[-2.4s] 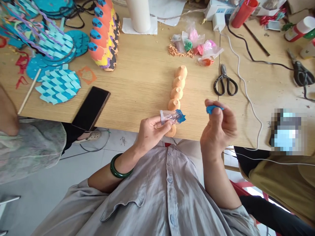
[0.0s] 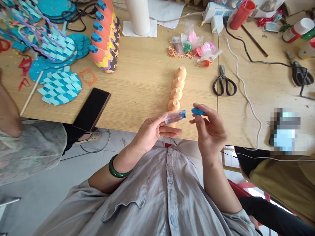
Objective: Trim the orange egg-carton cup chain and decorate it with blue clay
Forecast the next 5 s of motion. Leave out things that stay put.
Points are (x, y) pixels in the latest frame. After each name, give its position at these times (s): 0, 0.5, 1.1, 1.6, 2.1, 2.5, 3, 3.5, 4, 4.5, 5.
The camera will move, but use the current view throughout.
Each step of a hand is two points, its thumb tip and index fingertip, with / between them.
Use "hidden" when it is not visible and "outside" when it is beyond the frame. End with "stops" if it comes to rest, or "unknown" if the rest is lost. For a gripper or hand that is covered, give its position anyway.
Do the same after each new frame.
lump of blue clay: (198, 112) (200, 109) (203, 105) (195, 110) (191, 111) (199, 112) (193, 113) (174, 119) (188, 115) (184, 117) (186, 118)
left hand: (169, 111)/(179, 114) (169, 109)/(178, 121) (167, 111)/(178, 115) (174, 117)/(181, 110) (173, 116)/(178, 119) (172, 115)/(178, 115) (174, 116)/(178, 119) (173, 115)/(177, 119) (177, 119)/(176, 117) (175, 117)/(172, 122) (175, 117)/(173, 122)

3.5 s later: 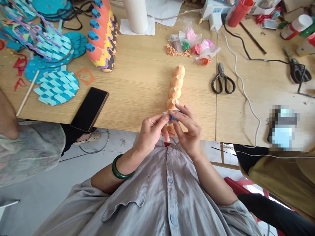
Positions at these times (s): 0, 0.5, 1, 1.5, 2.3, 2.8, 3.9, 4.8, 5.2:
small clear plastic bag: (168, 115) (173, 114) (170, 115) (170, 116) (171, 117) (169, 115) (171, 115) (175, 116) (176, 116)
lump of blue clay: (174, 117) (188, 113) (184, 115) (186, 116) (190, 114) (197, 110) (194, 110) (199, 107) (214, 105)
left hand: (173, 114)/(177, 117) (177, 117)/(176, 116) (175, 115)/(171, 120) (174, 116)/(172, 120) (177, 122)/(174, 121) (172, 115)/(168, 120) (169, 109)/(169, 116) (169, 113)/(172, 118) (171, 113)/(172, 120)
right hand: (182, 119)/(178, 111) (189, 114)/(189, 107) (187, 116)/(185, 110) (189, 114)/(187, 109) (192, 114)/(191, 109) (199, 107)/(198, 103) (190, 114)/(191, 100) (202, 108)/(194, 100) (210, 106)/(201, 98)

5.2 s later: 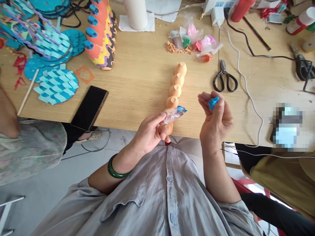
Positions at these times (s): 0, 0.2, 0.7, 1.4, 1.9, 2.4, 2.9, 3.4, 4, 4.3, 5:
small clear plastic bag: (174, 115) (173, 117) (175, 116) (176, 118) (192, 116) (182, 123) (176, 123) (176, 116) (174, 112) (173, 116) (170, 117)
lump of blue clay: (213, 103) (181, 110) (215, 104) (195, 109) (209, 105) (198, 117) (199, 121) (202, 110) (206, 111) (189, 115) (187, 117)
left hand: (169, 112)/(170, 119) (173, 113)/(173, 120) (174, 114)/(172, 122) (164, 117)/(170, 115) (173, 117)/(171, 124) (169, 116)/(174, 120) (177, 124)/(177, 129) (176, 117)/(175, 121) (174, 112)/(174, 116) (178, 114)/(181, 117) (174, 118)/(177, 121)
right hand: (208, 104)/(199, 97) (192, 107)/(185, 102) (210, 104)/(201, 98) (207, 104)/(198, 100) (211, 102)/(199, 101) (206, 114)/(197, 108) (208, 116)/(195, 111) (196, 112)/(199, 103) (202, 110)/(204, 102) (186, 118)/(190, 107) (183, 121)/(183, 112)

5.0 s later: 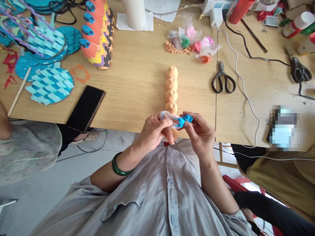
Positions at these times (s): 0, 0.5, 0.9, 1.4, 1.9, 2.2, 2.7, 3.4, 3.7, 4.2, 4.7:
lump of blue clay: (187, 119) (201, 118) (202, 112) (179, 117) (204, 109) (205, 110) (210, 108) (190, 117) (199, 112) (185, 114) (184, 116)
left hand: (175, 120)/(178, 122) (177, 118)/(175, 121) (178, 118)/(179, 122) (181, 120)/(176, 125) (181, 122)/(176, 125) (181, 123)/(178, 123) (179, 117)/(174, 122) (176, 115)/(174, 120) (175, 113)/(173, 119) (175, 113)/(174, 119) (173, 113)/(170, 120)
right hand: (183, 123)/(183, 114) (191, 123)/(194, 111) (200, 115)/(199, 105) (186, 117)/(183, 108) (202, 112)/(196, 104) (201, 113)/(195, 104) (201, 116)/(205, 99) (186, 118)/(184, 110) (192, 116)/(192, 104) (193, 119)/(205, 97) (192, 116)/(188, 103)

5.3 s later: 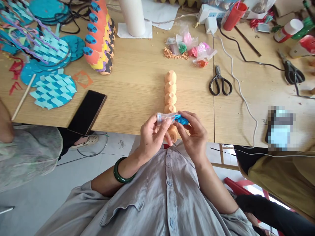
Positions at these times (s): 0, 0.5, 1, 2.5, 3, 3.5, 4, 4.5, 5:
small clear plastic bag: (166, 117) (165, 116) (169, 119) (168, 119) (168, 116) (171, 122) (169, 118) (169, 119) (168, 126)
lump of blue clay: (182, 120) (186, 115) (199, 111) (188, 117) (184, 121) (190, 118) (187, 120) (181, 120) (215, 111)
left hand: (173, 118)/(169, 123) (171, 116)/(169, 121) (173, 116)/(171, 124) (174, 117)/(173, 122) (174, 120)/(174, 118) (175, 132)/(179, 119) (174, 119)/(174, 121) (175, 117)/(176, 121) (170, 124)/(171, 126)
right hand: (177, 124)/(180, 110) (182, 122)/(187, 106) (194, 117)/(192, 108) (182, 117)/(181, 114) (180, 125)/(180, 115) (199, 117)/(190, 109) (181, 121)/(182, 113) (188, 118)/(184, 110) (207, 111)/(199, 106)

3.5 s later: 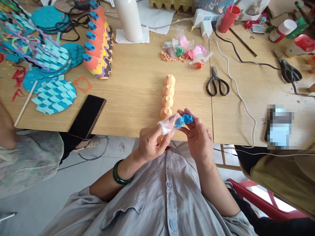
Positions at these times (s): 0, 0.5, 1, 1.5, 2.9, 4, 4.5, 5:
small clear plastic bag: (169, 124) (167, 120) (166, 121) (165, 128) (154, 97) (158, 120) (165, 120) (166, 117)
lump of blue clay: (187, 119) (184, 121) (178, 122) (210, 112) (179, 105) (186, 117) (188, 122) (198, 112)
orange egg-carton cup chain: (167, 106) (167, 106) (167, 106) (167, 106) (165, 94) (170, 97) stops
left hand: (173, 133)/(176, 121) (170, 121)/(171, 123) (172, 119)/(174, 122) (167, 126)/(169, 127) (170, 126)/(156, 96) (163, 122)/(166, 118) (169, 120)/(176, 117) (168, 119)/(174, 112)
right hand: (195, 118)/(187, 110) (178, 123)/(179, 115) (184, 120)/(181, 111) (203, 113)/(195, 107) (183, 99)/(177, 101) (185, 120)/(186, 113) (190, 127)/(195, 114) (192, 116)/(193, 107)

